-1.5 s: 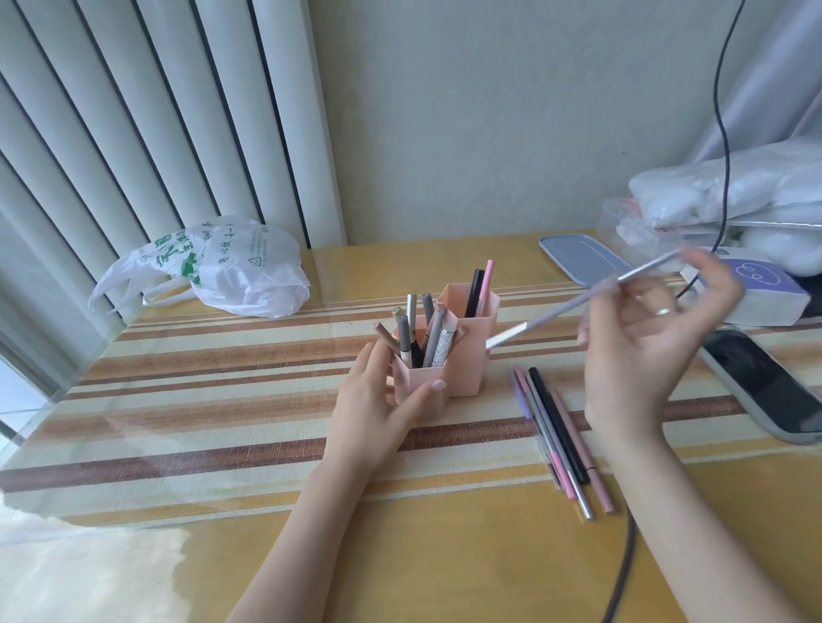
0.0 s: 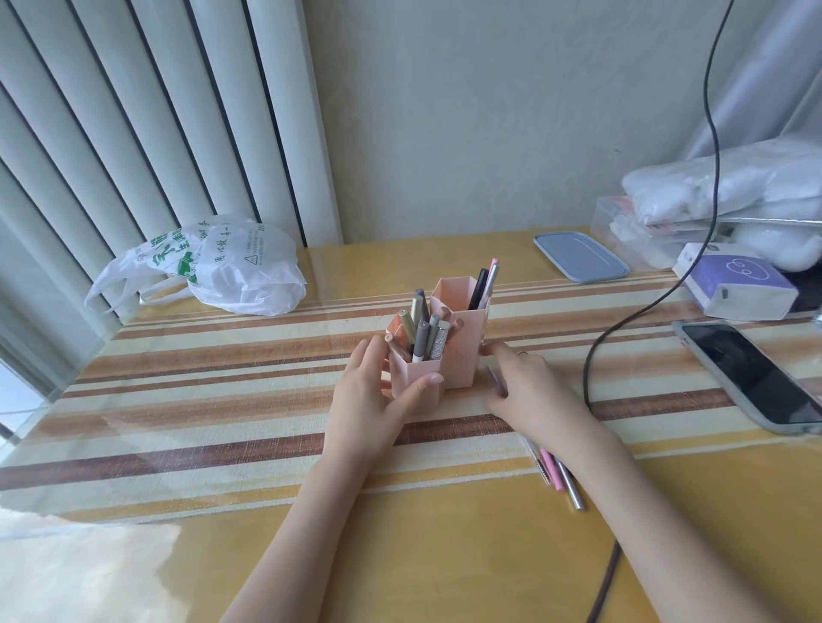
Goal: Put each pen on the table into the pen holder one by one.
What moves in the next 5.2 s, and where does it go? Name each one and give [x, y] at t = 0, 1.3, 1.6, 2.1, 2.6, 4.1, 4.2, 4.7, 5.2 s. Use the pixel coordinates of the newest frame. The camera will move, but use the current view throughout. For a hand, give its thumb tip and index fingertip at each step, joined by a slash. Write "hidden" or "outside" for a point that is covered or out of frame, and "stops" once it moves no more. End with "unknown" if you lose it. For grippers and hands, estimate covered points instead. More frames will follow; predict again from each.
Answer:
purple pen: [519, 424] [498, 305] [492, 288] stops
bright pink pen: [550, 466] [550, 466] [550, 466] [554, 460] hidden [482, 300] stops
silver and blue-gray pen: [569, 483] [569, 483] [569, 483] [569, 483] [569, 483] [569, 483] [569, 483] [525, 450] [570, 281]
left hand: [436, 373]/[403, 363] [446, 376]/[409, 341] [441, 374]/[406, 346] [439, 372]/[404, 353] [442, 373]/[406, 345] [441, 373]/[402, 357] [441, 373]/[402, 357] [438, 372]/[400, 365] [441, 372]/[400, 366]
right hand: [494, 386]/[482, 351] [543, 326]/[513, 280] [554, 301]/[536, 267] [500, 367]/[488, 337] [518, 371]/[492, 349] [527, 323]/[525, 285] [502, 375]/[500, 348] [492, 375]/[482, 363] [632, 266]/[677, 246]

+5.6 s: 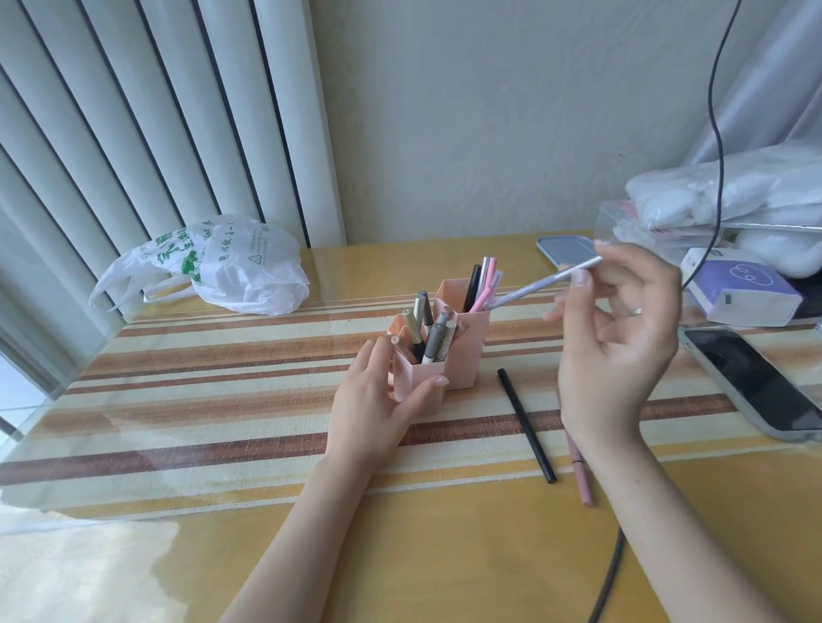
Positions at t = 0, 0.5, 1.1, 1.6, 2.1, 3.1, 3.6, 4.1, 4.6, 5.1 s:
silver and blue-gray pen: [533, 288] [492, 300] [485, 290] stops
black pen: [527, 425] [527, 425] [530, 429] [510, 408] [505, 335] [511, 305] [502, 316] [516, 300] [464, 339] [436, 337]
left hand: [442, 374]/[404, 359] [444, 378]/[406, 343] [444, 378]/[407, 342] [443, 377]/[406, 341] [442, 374]/[405, 349] [442, 373]/[403, 353] [443, 376]/[405, 351] [445, 378]/[407, 344] [450, 379]/[406, 351] [442, 374]/[398, 367]
right hand: [588, 271]/[610, 244] [531, 319]/[495, 278] [497, 390]/[487, 362] [506, 363]/[488, 372] [473, 342]/[457, 368] [514, 296]/[470, 282] [486, 316]/[545, 227] [509, 294]/[567, 235] [481, 323]/[487, 298] [517, 340]/[495, 334]

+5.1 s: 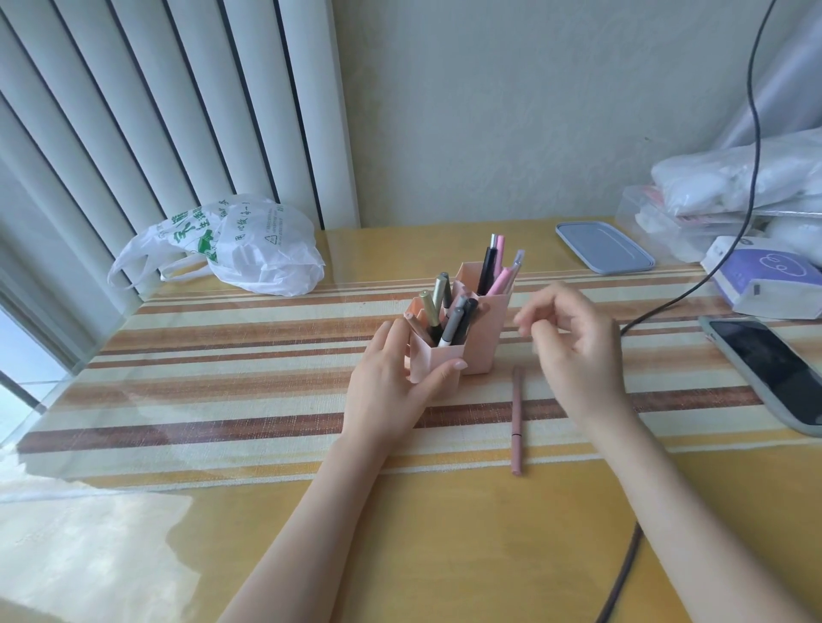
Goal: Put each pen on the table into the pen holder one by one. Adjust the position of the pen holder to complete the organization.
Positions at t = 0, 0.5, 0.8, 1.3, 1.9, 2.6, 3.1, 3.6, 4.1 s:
pink pen holder: [459, 337] [457, 334] [457, 334] [457, 334] [458, 359] stops
black pen: [465, 322] [465, 322] [465, 322] [465, 322] [465, 322] [465, 322] [494, 320] [470, 310] [470, 310]
dusty mauve pen: [516, 421] [512, 420] [489, 411] [480, 341] [545, 288] [484, 341] stops
left hand: [460, 357]/[415, 350] [456, 354]/[414, 348] [456, 354]/[413, 348] [457, 355]/[415, 345] [474, 381]/[429, 342] [478, 381]/[424, 341] [476, 381]/[435, 310] [472, 374]/[426, 319] [451, 354]/[431, 333]
right hand: [539, 325]/[517, 318] [513, 393]/[505, 390] [494, 403]/[476, 386] [471, 345]/[470, 283] [525, 292]/[600, 245] [529, 320]/[506, 283] [495, 320]/[486, 303] [495, 322]/[477, 293] [507, 313]/[497, 302]

